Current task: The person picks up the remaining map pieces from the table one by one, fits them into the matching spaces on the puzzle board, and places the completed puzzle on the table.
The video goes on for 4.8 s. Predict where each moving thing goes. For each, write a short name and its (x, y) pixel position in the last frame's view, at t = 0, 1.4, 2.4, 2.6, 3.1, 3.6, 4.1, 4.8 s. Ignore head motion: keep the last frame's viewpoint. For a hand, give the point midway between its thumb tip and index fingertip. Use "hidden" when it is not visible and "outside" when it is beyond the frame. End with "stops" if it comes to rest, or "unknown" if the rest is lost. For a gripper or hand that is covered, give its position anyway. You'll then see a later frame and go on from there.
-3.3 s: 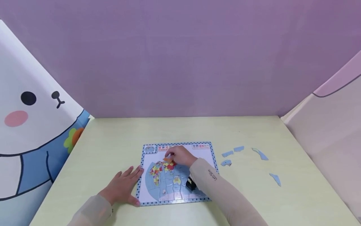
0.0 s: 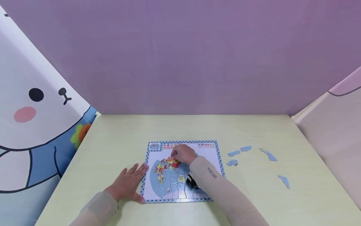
right hand: (170, 159) (173, 158) (212, 153) (222, 156) (231, 162) stops

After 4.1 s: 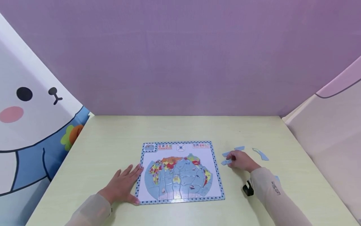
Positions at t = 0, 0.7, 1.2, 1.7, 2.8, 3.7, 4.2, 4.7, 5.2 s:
notched blue puzzle piece: (226, 162) (225, 161) (218, 157) (208, 154) (189, 154) (182, 154) (178, 155) (170, 157) (163, 159)
right hand: (227, 164) (227, 162) (220, 157) (210, 154) (191, 153) (184, 153) (179, 153) (172, 155) (164, 157)

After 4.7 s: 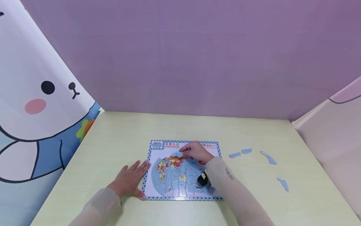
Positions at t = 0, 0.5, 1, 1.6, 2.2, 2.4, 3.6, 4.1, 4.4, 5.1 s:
notched blue puzzle piece: (177, 154) (169, 156) (165, 155) stops
right hand: (179, 153) (171, 155) (165, 154) (165, 152) (165, 151) (166, 152) (165, 155) stops

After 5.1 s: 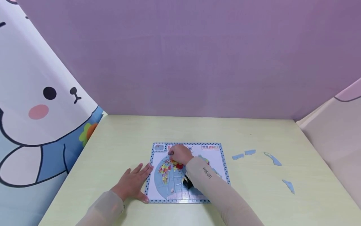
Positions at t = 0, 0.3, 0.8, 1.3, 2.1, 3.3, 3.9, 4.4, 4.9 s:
narrow blue puzzle piece: (238, 156) (238, 156) (238, 156) (238, 156) (237, 156) (237, 157) (235, 158) (233, 156) (223, 154)
right hand: (167, 158) (168, 155) (188, 151) (218, 150) (236, 157) (236, 160) (235, 160) (232, 157) (224, 153)

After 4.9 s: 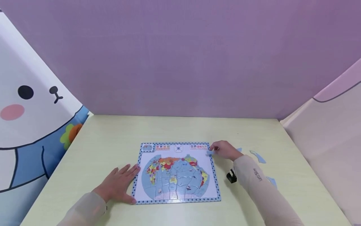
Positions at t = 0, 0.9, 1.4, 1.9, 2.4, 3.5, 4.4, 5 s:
narrow blue puzzle piece: (211, 153) (197, 152) (188, 152) (179, 152) (172, 154) (164, 156) stops
right hand: (212, 152) (196, 150) (187, 152) (178, 151) (170, 153) (162, 155) stops

